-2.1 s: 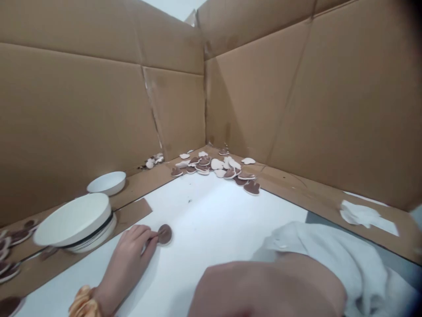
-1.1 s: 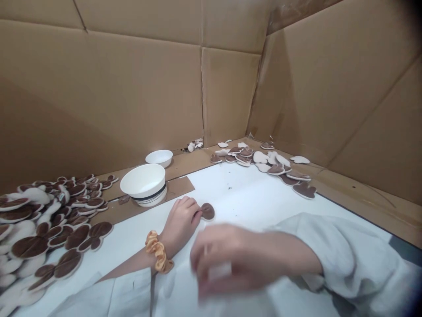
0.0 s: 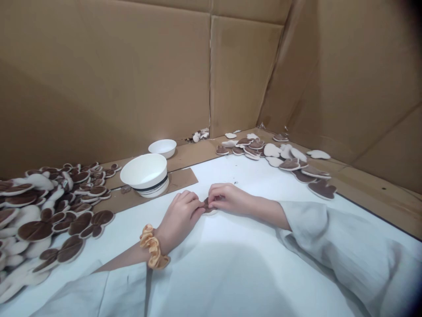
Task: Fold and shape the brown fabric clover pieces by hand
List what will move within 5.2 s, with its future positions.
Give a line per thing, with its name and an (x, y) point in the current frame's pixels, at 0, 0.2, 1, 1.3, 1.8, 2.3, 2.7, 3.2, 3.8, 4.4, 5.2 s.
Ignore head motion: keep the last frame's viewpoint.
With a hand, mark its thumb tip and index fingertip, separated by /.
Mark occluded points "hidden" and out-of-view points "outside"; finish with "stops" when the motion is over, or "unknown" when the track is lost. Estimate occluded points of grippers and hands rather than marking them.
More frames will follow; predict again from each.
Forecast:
left hand: (204, 208)/(205, 210) (205, 209)/(206, 210) (202, 206)/(204, 209) (200, 205)/(205, 206) (205, 207)/(206, 201) (205, 206)/(202, 206) (205, 206)/(202, 206) (207, 209)/(205, 204) (207, 204)/(203, 203) (208, 208)/(204, 207) (205, 209)/(203, 207)
right hand: (210, 206)/(211, 209) (209, 205)/(210, 209) (212, 213)/(207, 206) (208, 215)/(205, 202) (210, 208)/(209, 201) (211, 212)/(204, 197) (208, 209)/(204, 202) (209, 207)/(208, 205) (210, 214)/(204, 202) (209, 208)/(205, 204) (209, 206)/(207, 207)

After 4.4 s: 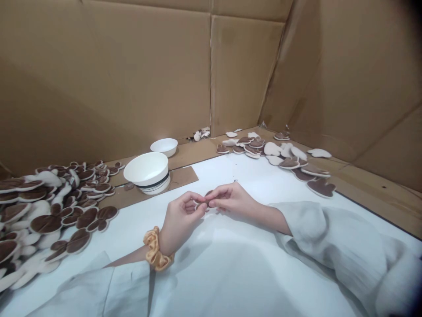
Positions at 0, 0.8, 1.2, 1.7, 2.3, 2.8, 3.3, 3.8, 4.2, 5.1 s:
brown fabric clover piece: (208, 198) (208, 198) (209, 198) (211, 205) (211, 200) (209, 202) (208, 204) (208, 205) (206, 219) (194, 199)
white bowl with black stripe: (148, 173) (148, 173) (148, 173) (148, 173) (148, 173) (149, 174) (147, 173) (149, 174) (150, 170) (168, 173)
left hand: (207, 204)/(204, 203) (205, 205)/(203, 203) (205, 206)/(203, 204) (208, 211)/(207, 207) (158, 195)/(160, 194) (168, 193)/(170, 190) (174, 184)/(172, 184) (161, 192)/(160, 192) (154, 183)/(153, 183) (157, 190)/(160, 196)
right hand: (209, 204)/(205, 201) (209, 203)/(207, 203) (209, 205)/(208, 206) (213, 211)/(212, 213) (215, 205)/(216, 205) (214, 208)/(214, 208) (214, 210)/(213, 209) (214, 210)/(214, 210) (213, 224)/(214, 224) (196, 202)/(199, 203)

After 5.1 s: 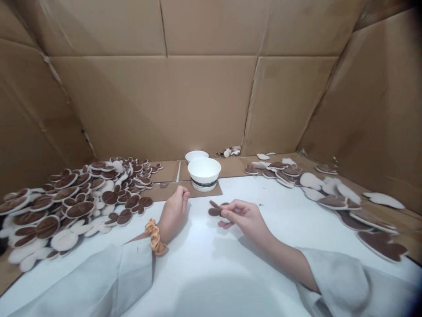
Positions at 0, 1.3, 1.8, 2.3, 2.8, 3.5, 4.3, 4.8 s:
brown fabric clover piece: (218, 209) (192, 213) (190, 223) (202, 198) (192, 223) (199, 203) (193, 223) (198, 205)
left hand: (187, 193)/(188, 198) (188, 206)/(190, 212) (191, 207)/(191, 212) (197, 218)/(200, 223) (188, 207)/(191, 215) (195, 220)/(198, 226) (187, 216)/(194, 221) (198, 223)/(193, 228)
right hand: (220, 212)/(222, 214) (194, 212)/(197, 216) (197, 227)/(195, 230) (205, 203)/(207, 205) (200, 229)/(198, 232) (206, 210)/(206, 212) (203, 230)/(201, 235) (205, 211)/(204, 215)

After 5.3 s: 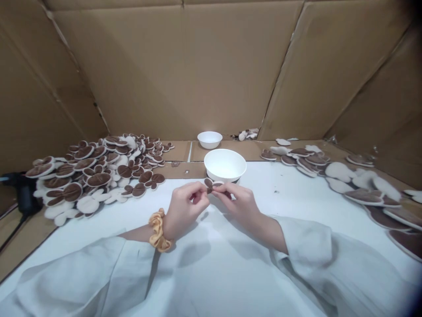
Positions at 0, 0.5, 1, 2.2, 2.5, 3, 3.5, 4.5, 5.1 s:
brown fabric clover piece: (211, 186) (209, 195) (212, 187) (215, 184) (213, 184) (212, 190) (204, 206) (232, 176) (253, 170)
left hand: (203, 195)/(204, 200) (204, 188)/(204, 195) (211, 194)/(215, 183) (207, 192)/(211, 188) (206, 193)/(209, 193) (206, 189)/(207, 195) (213, 197)/(208, 204) (238, 180)/(230, 184) (238, 185)/(236, 174)
right hand: (216, 193)/(213, 195) (210, 202)/(211, 204) (215, 193)/(216, 193) (215, 189)/(215, 191) (214, 191)/(214, 192) (212, 198)/(212, 201) (212, 213)/(208, 215) (236, 183)/(238, 185) (253, 174)/(262, 179)

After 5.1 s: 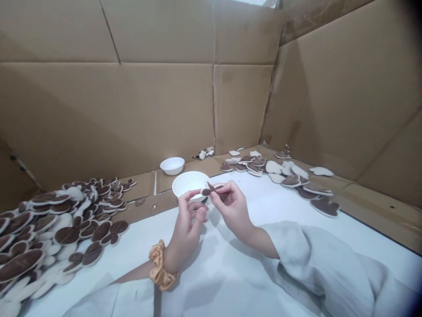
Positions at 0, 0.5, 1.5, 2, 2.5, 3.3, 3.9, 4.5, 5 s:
brown fabric clover piece: (211, 189) (222, 187) (214, 205) (220, 209) (219, 198) (222, 203) (221, 199) (226, 188) (238, 174)
left hand: (203, 208)/(200, 196) (215, 202)/(218, 205) (207, 209)/(211, 211) (209, 208)/(214, 212) (210, 210)/(214, 211) (210, 211)/(214, 211) (211, 212)/(217, 209) (207, 209)/(209, 214) (214, 227)/(224, 216)
right hand: (212, 193)/(220, 195) (222, 189)/(230, 192) (217, 205)/(215, 196) (220, 213)/(222, 209) (221, 196)/(226, 197) (223, 207)/(228, 202) (219, 203)/(223, 207) (225, 189)/(227, 191) (231, 181)/(233, 176)

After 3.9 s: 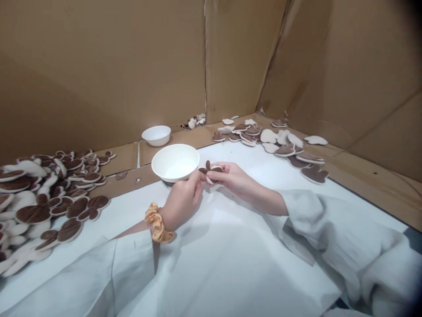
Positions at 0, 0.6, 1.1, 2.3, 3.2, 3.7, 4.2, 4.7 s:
brown fabric clover piece: (210, 170) (215, 159) (230, 142) (198, 182) (204, 187) (201, 193) (203, 192) (198, 183)
left hand: (199, 184)/(205, 181) (194, 181)/(197, 186) (202, 198)/(213, 188) (194, 182)/(194, 182) (198, 185)/(200, 188) (202, 188)/(201, 197) (204, 188)/(202, 199) (197, 182)/(197, 186)
right hand: (207, 175)/(211, 179) (214, 159)/(217, 162) (222, 150)/(225, 145) (200, 188)/(204, 180) (206, 179)/(207, 186) (201, 189)/(207, 192) (205, 182)/(207, 187) (200, 193)/(202, 192)

